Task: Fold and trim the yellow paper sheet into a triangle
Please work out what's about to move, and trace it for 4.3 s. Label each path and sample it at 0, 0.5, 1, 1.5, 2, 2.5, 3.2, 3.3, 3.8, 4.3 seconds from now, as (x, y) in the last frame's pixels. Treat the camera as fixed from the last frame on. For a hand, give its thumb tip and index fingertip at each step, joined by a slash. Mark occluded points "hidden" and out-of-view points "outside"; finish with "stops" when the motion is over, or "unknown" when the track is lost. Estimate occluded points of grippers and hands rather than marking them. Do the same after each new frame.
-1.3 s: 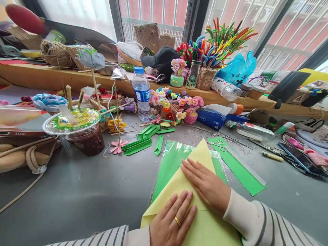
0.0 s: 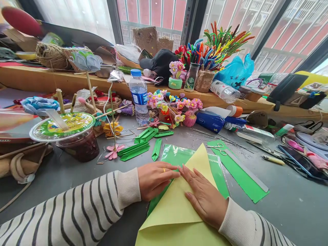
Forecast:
yellow paper sheet: (186, 208) (184, 206) (183, 206) (181, 211) (181, 215) (181, 214) (158, 220) (157, 218) (166, 213) (168, 214)
left hand: (167, 181)/(182, 177) (167, 185)/(183, 179) (147, 203)/(174, 192) (124, 230)/(160, 217) outside/(143, 243) (147, 206)/(141, 217) (133, 191)/(126, 194) (129, 180)/(127, 182) (179, 224)/(180, 181) unknown

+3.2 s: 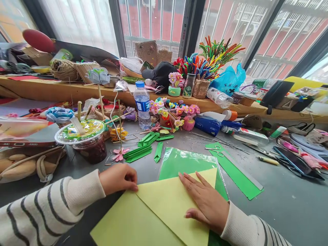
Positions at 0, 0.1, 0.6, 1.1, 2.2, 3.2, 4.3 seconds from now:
yellow paper sheet: (161, 213) (161, 212) (168, 207) (170, 210) (180, 207) (179, 207) (181, 214)
left hand: (138, 189)/(132, 192) (135, 179)/(133, 180) (181, 217)/(180, 179) unknown
right hand: (184, 220)/(179, 176) (183, 224)/(178, 178) (182, 222)/(179, 177) (212, 202)/(207, 169) (207, 152)/(207, 149) (190, 167)/(192, 174) (191, 169)/(195, 175)

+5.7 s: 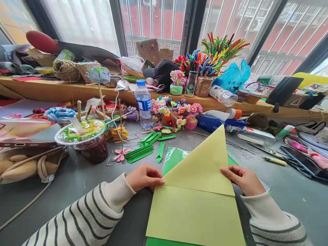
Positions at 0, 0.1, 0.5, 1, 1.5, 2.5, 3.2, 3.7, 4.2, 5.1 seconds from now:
yellow paper sheet: (196, 195) (196, 192) (195, 186) (196, 188) (196, 187) (197, 184) (191, 207) (200, 215) (200, 210) (185, 209)
left hand: (166, 183)/(165, 182) (165, 182)/(164, 182) (163, 176)/(162, 176) (163, 177)/(163, 177) (162, 174)/(164, 174) (160, 170)/(162, 170) (166, 186)/(163, 185) (195, 243)/(198, 191) (194, 243)/(197, 193) (178, 230)/(186, 209)
right hand: (221, 170)/(219, 173) (221, 169)/(220, 172) (220, 175)/(223, 182) (223, 181)/(224, 185) (223, 180)/(223, 184) (221, 181)/(216, 176) (219, 187)/(223, 195) (226, 200)/(229, 204) (190, 188)/(185, 169) (202, 189)/(201, 166)

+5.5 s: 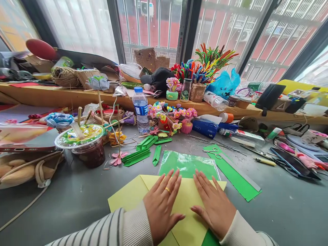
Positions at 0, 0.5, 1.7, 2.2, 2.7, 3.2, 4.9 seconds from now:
yellow paper sheet: (174, 210) (177, 208) (175, 207) (175, 205) (177, 204) hidden (170, 214)
small ruler: (240, 172) (240, 172) (241, 157) (197, 188) (193, 195) (193, 195) (250, 199)
left hand: (188, 220)/(182, 179) (189, 222)/(188, 183) outside/(189, 207) (199, 245)/(194, 195) (187, 209)/(178, 177) unknown
right hand: (192, 208)/(192, 178) (201, 214)/(197, 182) (245, 162)/(241, 159) (196, 181)/(196, 185) (191, 187)/(193, 193) (190, 185)/(192, 194) (242, 187)/(251, 201)

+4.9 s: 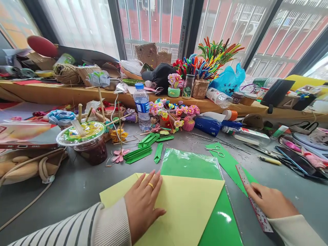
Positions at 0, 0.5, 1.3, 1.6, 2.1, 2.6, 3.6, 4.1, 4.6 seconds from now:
yellow paper sheet: (172, 210) (173, 212) (185, 215) (180, 215) (179, 213) (182, 212) (186, 209) (186, 211) (184, 210)
small ruler: (253, 197) (237, 179) stops
left hand: (169, 210)/(165, 179) (170, 197)/(172, 178) (188, 178)/(185, 180) (196, 163)/(193, 164) (195, 156)/(194, 158) (184, 177)/(181, 180) (156, 193)/(153, 195) (157, 190)/(154, 192) (153, 191)/(154, 191)
right hand: (245, 185)/(254, 199) (226, 176)/(233, 187) (199, 176)/(204, 184) (193, 176)/(198, 185) (192, 178)/(197, 185) (200, 171)/(206, 180) (217, 163)/(215, 168) (226, 168)/(230, 166) (237, 181)/(237, 175)

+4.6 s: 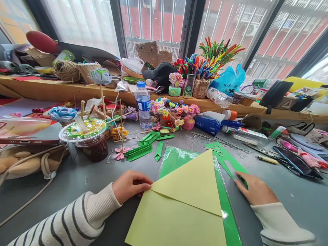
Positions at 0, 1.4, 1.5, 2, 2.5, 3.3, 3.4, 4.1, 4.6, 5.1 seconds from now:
yellow paper sheet: (183, 206) (184, 201) (184, 201) (179, 205) (186, 196) (184, 200) (183, 199) (183, 205) (178, 200) (176, 195)
small ruler: (236, 177) (190, 178) (196, 176) (227, 170) (219, 167) (196, 172) (195, 170) (195, 161) (185, 167) (182, 160)
left hand: (153, 187)/(154, 188) (163, 181)/(158, 174) (163, 181)/(158, 174) (159, 177)/(155, 169) (193, 231)/(196, 184) (190, 226)/(202, 206) (190, 226)/(203, 206) (208, 239)/(202, 186) (202, 222)/(208, 194) (199, 213)/(207, 194)
right hand: (236, 179)/(235, 173) (190, 179)/(195, 185) (196, 177)/(201, 183) (228, 171)/(229, 177) (219, 169)/(223, 176) (193, 169)/(197, 174) (192, 166)/(197, 171) (198, 163)/(196, 164) (190, 171)/(187, 170) (187, 165)/(185, 164)

